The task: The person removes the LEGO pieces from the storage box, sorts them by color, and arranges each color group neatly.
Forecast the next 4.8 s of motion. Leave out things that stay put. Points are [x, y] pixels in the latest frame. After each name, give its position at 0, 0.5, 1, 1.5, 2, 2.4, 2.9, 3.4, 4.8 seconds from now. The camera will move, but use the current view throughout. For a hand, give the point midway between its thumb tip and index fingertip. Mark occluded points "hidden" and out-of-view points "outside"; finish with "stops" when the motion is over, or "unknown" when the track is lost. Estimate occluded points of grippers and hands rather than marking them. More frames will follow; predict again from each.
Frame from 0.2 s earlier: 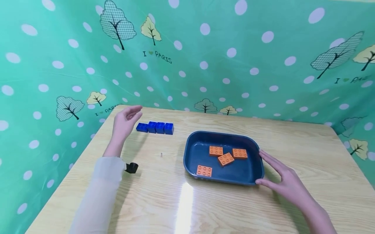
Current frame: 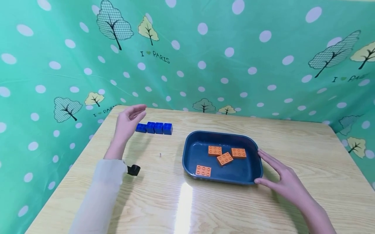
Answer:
orange LEGO brick: [215, 151] [215, 151] [215, 151] [215, 151] [215, 151] [215, 151] [215, 151] [215, 152] [163, 122]
left hand: [142, 108] [161, 113] [176, 118] [192, 126] [207, 136] [216, 144] [214, 150] [212, 152] [155, 120]

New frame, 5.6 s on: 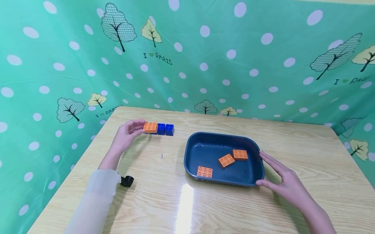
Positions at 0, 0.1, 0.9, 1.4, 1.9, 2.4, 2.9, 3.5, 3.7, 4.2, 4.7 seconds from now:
orange LEGO brick: [151, 127] [151, 129] [162, 138] [165, 140] stops
orange LEGO brick: [204, 172] [204, 172] [204, 172] [204, 172] [204, 172] [204, 172] [204, 172] [204, 172] [204, 172] [210, 175] [214, 174]
left hand: [141, 126] [141, 127] [154, 136] [157, 138] [156, 137] [159, 135] [170, 137] [205, 157] [211, 161] [211, 175] [211, 176]

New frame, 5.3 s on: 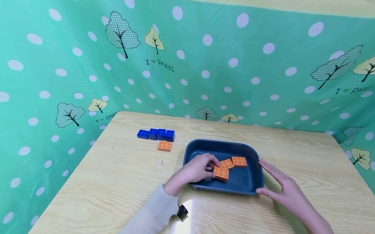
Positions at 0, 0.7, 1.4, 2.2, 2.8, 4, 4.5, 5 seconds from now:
orange LEGO brick: [221, 173] [223, 160] [190, 141] [160, 136] [153, 138] [152, 144] stops
left hand: [216, 172] [216, 158] [181, 140] [151, 135] [145, 136] [143, 141] [144, 136] [168, 135]

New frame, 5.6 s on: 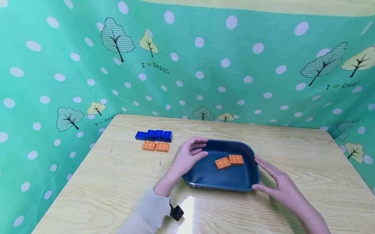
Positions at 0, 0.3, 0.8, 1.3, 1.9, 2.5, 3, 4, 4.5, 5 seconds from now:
orange LEGO brick: [223, 163] [223, 163] [223, 163] [223, 162] [228, 159] [228, 153] [204, 141] [144, 134] [135, 139] [135, 144]
left hand: [206, 147] [221, 154] [222, 163] [219, 166] [223, 159] [223, 151] [196, 139] [136, 131] [127, 137] [127, 142]

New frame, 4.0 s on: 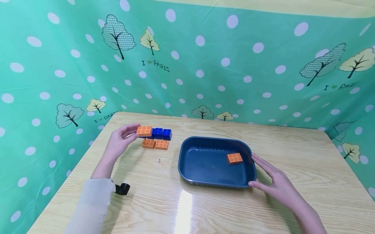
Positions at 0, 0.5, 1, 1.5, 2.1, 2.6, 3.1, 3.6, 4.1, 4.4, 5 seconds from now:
orange LEGO brick: [144, 131] [135, 136] [135, 141] stops
left hand: [135, 129] [126, 135] [126, 139] [126, 139] [123, 134] [128, 125] [145, 119] [188, 136] [230, 152] [233, 159] [233, 165]

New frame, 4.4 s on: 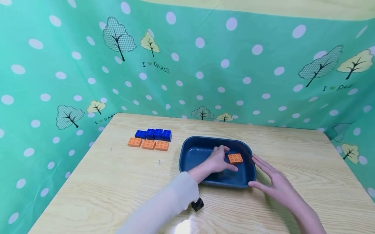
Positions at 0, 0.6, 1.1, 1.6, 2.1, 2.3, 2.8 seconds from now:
orange LEGO brick: [235, 159] [236, 163] [242, 163] [242, 156] [219, 140] [200, 132] hidden
left hand: [233, 159] [232, 166] [237, 163] [236, 154] [211, 138] [192, 132] unknown

